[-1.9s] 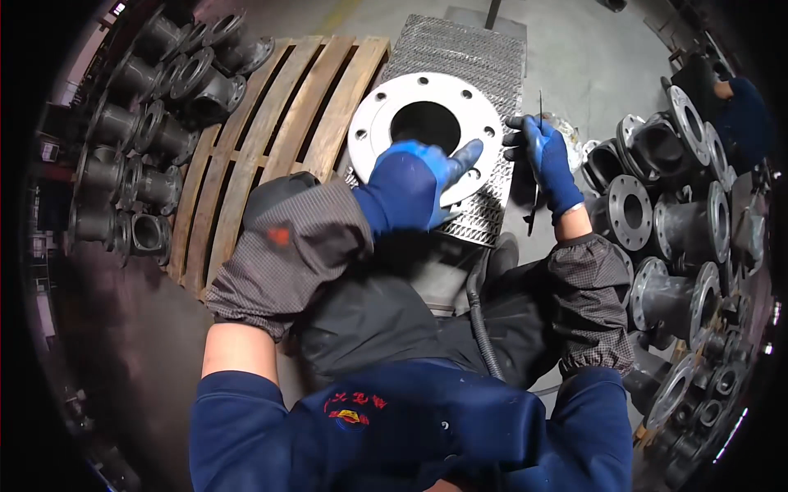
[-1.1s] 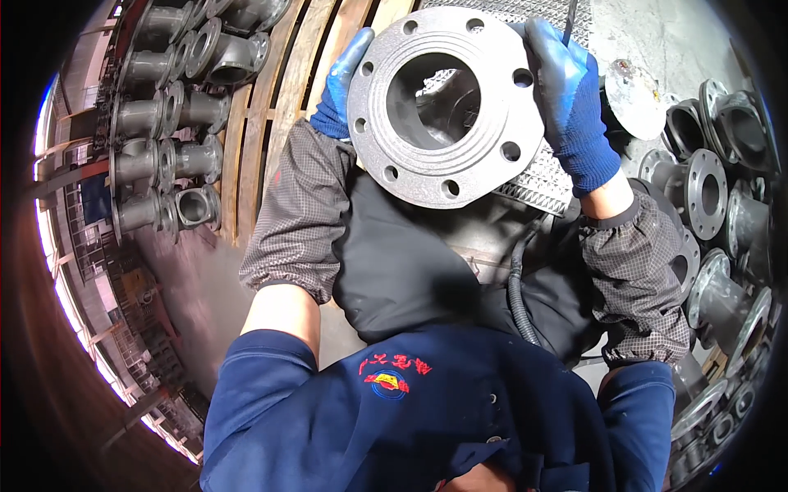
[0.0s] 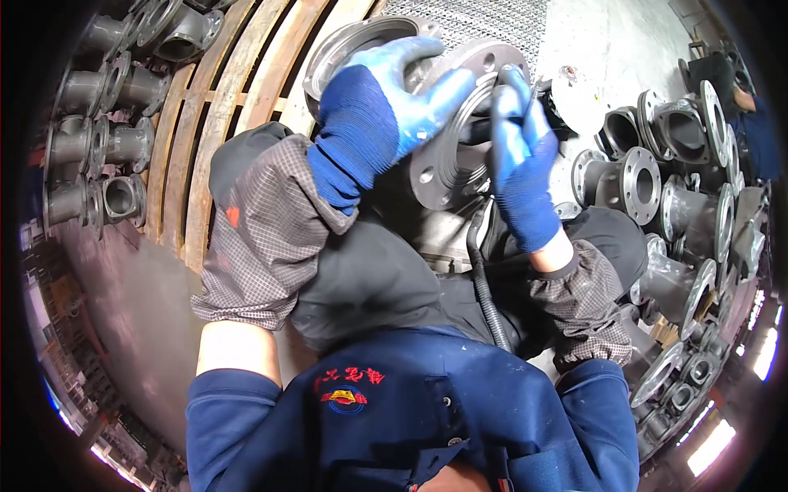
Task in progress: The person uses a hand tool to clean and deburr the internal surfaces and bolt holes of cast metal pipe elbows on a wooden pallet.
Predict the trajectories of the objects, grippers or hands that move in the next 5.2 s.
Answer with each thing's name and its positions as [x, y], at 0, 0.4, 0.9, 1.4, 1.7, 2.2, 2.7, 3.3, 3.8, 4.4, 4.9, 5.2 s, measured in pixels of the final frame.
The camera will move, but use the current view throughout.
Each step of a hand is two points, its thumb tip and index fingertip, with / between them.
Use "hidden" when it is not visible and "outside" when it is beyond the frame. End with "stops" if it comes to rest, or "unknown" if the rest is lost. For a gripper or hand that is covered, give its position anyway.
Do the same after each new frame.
gray cast metal flanged pipe fitting: [425, 105] [452, 124] [465, 129] [476, 106] [470, 109] [405, 97] [426, 98] [453, 80] [439, 87] [471, 102] [457, 97] [459, 95]
thin flat metal scraper blade: hidden hidden hidden hidden hidden hidden hidden hidden [403, 121] [584, 132] [516, 94] [513, 102]
pencil die grinder with ribbed hose: [475, 234] [475, 234] [475, 234] [475, 234] [475, 234] [475, 234] [496, 223] [469, 184] [385, 171] [656, 218] [568, 106] [554, 99]
left hand: [463, 81]/[436, 46] [374, 49]/[380, 35] [387, 71]/[406, 78] [415, 30]/[433, 38] [404, 46]/[416, 40] [317, 73]/[348, 39] [390, 63]/[365, 22] [390, 53]/[397, 12] [407, 68]/[416, 16] [458, 91]/[430, 22] [422, 95]/[421, 27] [434, 97]/[414, 25]
right hand: [510, 97]/[515, 69] [548, 153]/[545, 136] [558, 154]/[550, 137] [561, 147]/[547, 135] [550, 141]/[536, 136] [536, 105]/[514, 103] [506, 189]/[495, 187] [447, 141]/[436, 111] [384, 150]/[403, 147] [576, 138]/[565, 104] [523, 107]/[504, 86] [522, 113]/[503, 86]

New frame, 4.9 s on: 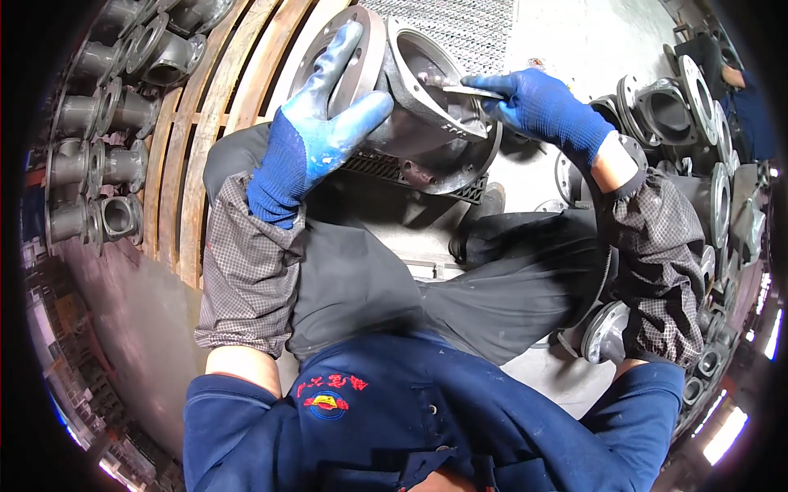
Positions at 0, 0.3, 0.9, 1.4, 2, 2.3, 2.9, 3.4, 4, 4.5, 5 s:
thin flat metal scraper blade: [478, 92] [475, 101] [476, 109] [485, 105] [488, 117] [488, 116] [489, 118] [489, 118] [482, 116] stops
pencil die grinder with ribbed hose: [474, 86] [462, 85] [467, 84] [473, 70] [485, 74] [478, 70] [476, 73] [476, 75] stops
right hand: [484, 105]/[466, 86] [485, 111]/[465, 87] [492, 116]/[473, 95] [499, 112]/[481, 85] [497, 119]/[481, 90] [496, 122]/[479, 89] [500, 125]/[480, 90] [502, 124]/[481, 90] [497, 125]/[480, 95] [497, 120]/[481, 94] [493, 117]/[479, 95]

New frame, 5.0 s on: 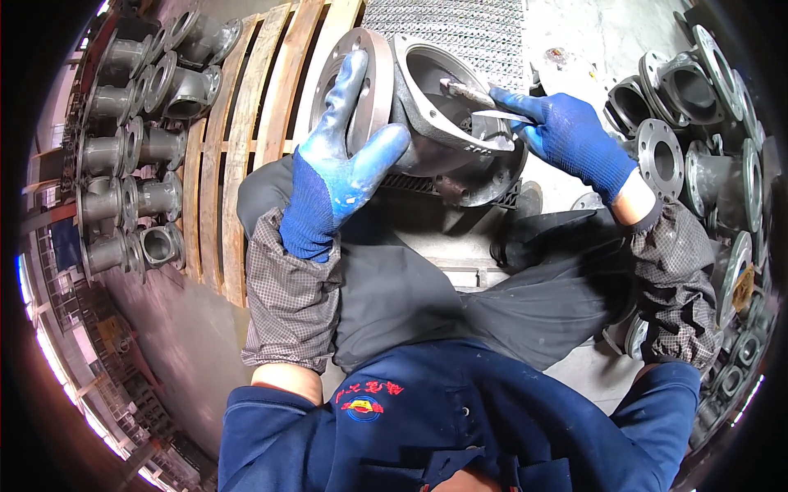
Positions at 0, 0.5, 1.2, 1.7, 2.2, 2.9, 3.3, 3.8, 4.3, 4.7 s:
thin flat metal scraper blade: [505, 117] [508, 120] [512, 124] [508, 121] [507, 121] [507, 122] [511, 115] [509, 112] [507, 111] [495, 94]
right hand: [517, 122]/[500, 100] [522, 129]/[505, 103] [526, 130]/[500, 93] [521, 129]/[499, 94] [517, 125]/[499, 92] [519, 129]/[505, 102] [521, 127]/[509, 107] [520, 125]/[507, 104] [518, 121]/[504, 101] [512, 102]/[493, 95]

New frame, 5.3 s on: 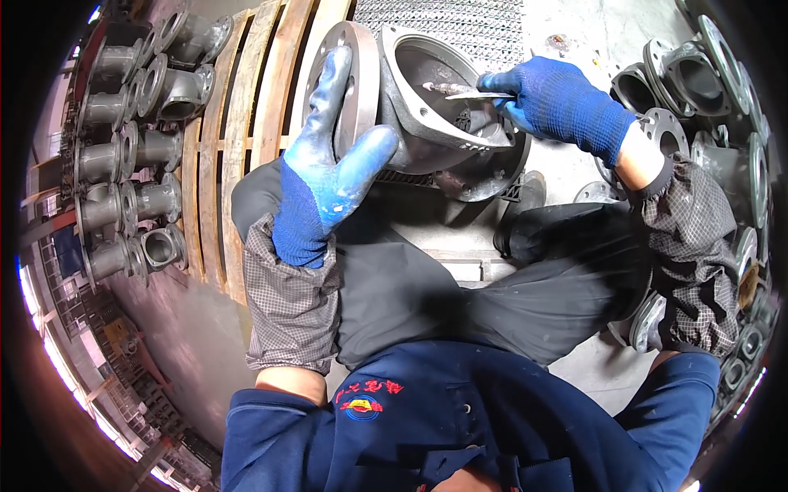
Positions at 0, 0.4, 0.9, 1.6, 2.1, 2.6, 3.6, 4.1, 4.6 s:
thin flat metal scraper blade: [484, 96] [493, 105] [495, 110] [511, 106] [506, 104] [510, 88] [504, 71] [493, 80] [629, 60]
pencil die grinder with ribbed hose: [468, 91] [471, 92] [483, 100] [494, 99] [490, 92] [492, 78] [487, 69] [478, 78] [603, 99]
left hand: [390, 133]/[343, 59] [390, 135]/[350, 60] [395, 135]/[349, 61] [394, 133]/[352, 58] [393, 132]/[353, 59] [389, 133]/[343, 56] [373, 129]/[336, 61] [377, 132]/[338, 60] [342, 121]/[315, 64]
right hand: [510, 101]/[489, 93] [512, 107]/[496, 99] [521, 117]/[507, 105] [530, 113]/[516, 98] [533, 111]/[522, 101] [527, 85]/[522, 82] [521, 66]/[522, 67] [512, 78]/[507, 75] [601, 86]/[572, 60]

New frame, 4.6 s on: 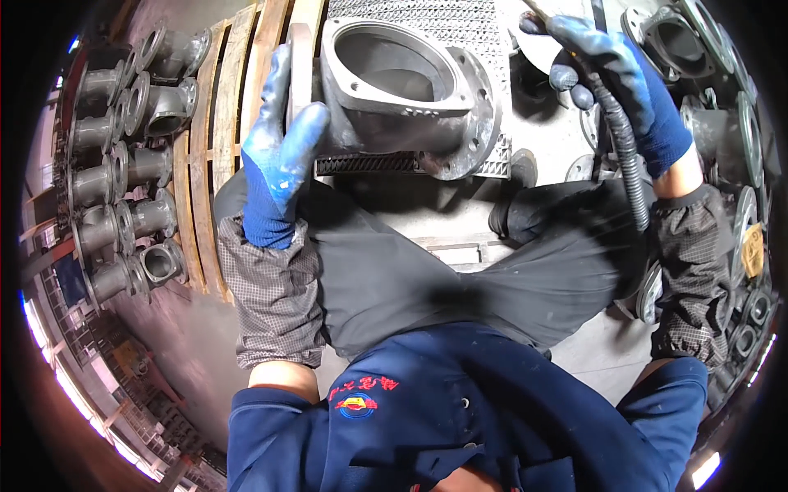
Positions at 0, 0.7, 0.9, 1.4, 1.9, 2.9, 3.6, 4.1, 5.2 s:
gray cast metal flanged pipe fitting: [394, 98] [386, 97] [403, 90] [383, 66] [342, 97] [359, 93] [357, 84] [357, 83] [360, 100]
thin flat metal scraper blade: [600, 17] [513, 83] [519, 84] [517, 73] [473, 73] [518, 44] [461, 116] [453, 110] [496, 71]
pencil die grinder with ribbed hose: [579, 59] [495, 135] [498, 130] [495, 103] [460, 132] [504, 37] [424, 118] [416, 117] [450, 90]
left hand: [317, 107]/[288, 57] [306, 97]/[300, 67] [352, 105]/[341, 50] [312, 37]/[316, 11] [240, 94]/[265, 77] [324, 103]/[259, 46] [318, 91]/[268, 55] [324, 95]/[265, 50] [289, 117]/[272, 55]
right hand: [574, 46]/[543, 24] [490, 102]/[479, 101] [494, 98]/[483, 98] [489, 77]/[480, 76] [444, 70]/[440, 77] [490, 42]/[495, 26] [436, 139]/[421, 118] [429, 139]/[418, 122] [489, 100]/[463, 86]

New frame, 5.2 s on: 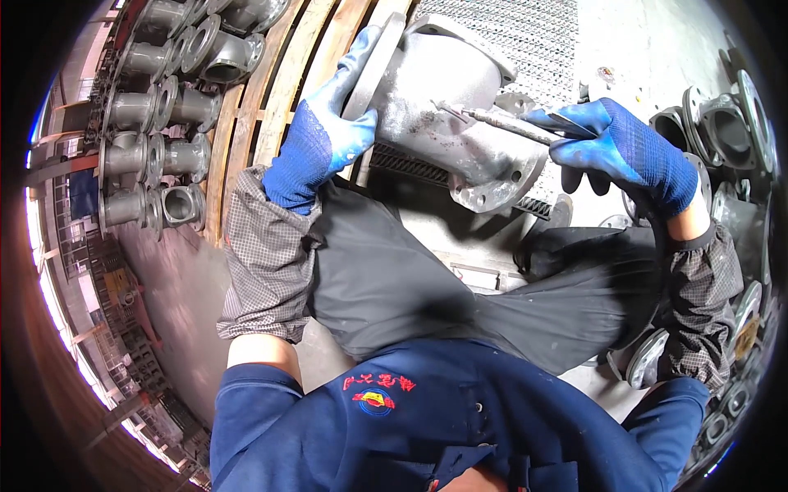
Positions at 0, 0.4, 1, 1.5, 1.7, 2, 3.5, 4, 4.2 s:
gray cast metal flanged pipe fitting: [443, 113] [445, 114] [451, 113] [451, 116] [448, 118] [464, 113] [472, 68] [450, 130] [450, 130]
thin flat metal scraper blade: [574, 125] [558, 103] [545, 87] [552, 108] [632, 68] [601, 136] hidden hidden hidden
pencil die grinder with ribbed hose: [529, 130] [524, 115] [524, 105] [528, 124] [577, 73] [572, 150] [542, 145] [558, 137] [562, 120]
left hand: [370, 108]/[369, 42] [362, 118]/[369, 51] [368, 118]/[377, 54] [373, 116]/[383, 48] [372, 117]/[373, 55] [413, 95]/[388, 28] [415, 101]/[399, 14] [432, 94]/[397, 41] [384, 92]/[421, 64]
right hand: [563, 151]/[540, 129] [557, 130]/[533, 111] [561, 108]/[542, 106] [563, 131]/[528, 109] [606, 102]/[574, 70] [573, 142]/[564, 138] [544, 117]/[536, 113] [557, 118]/[545, 112] [563, 99]/[551, 92]

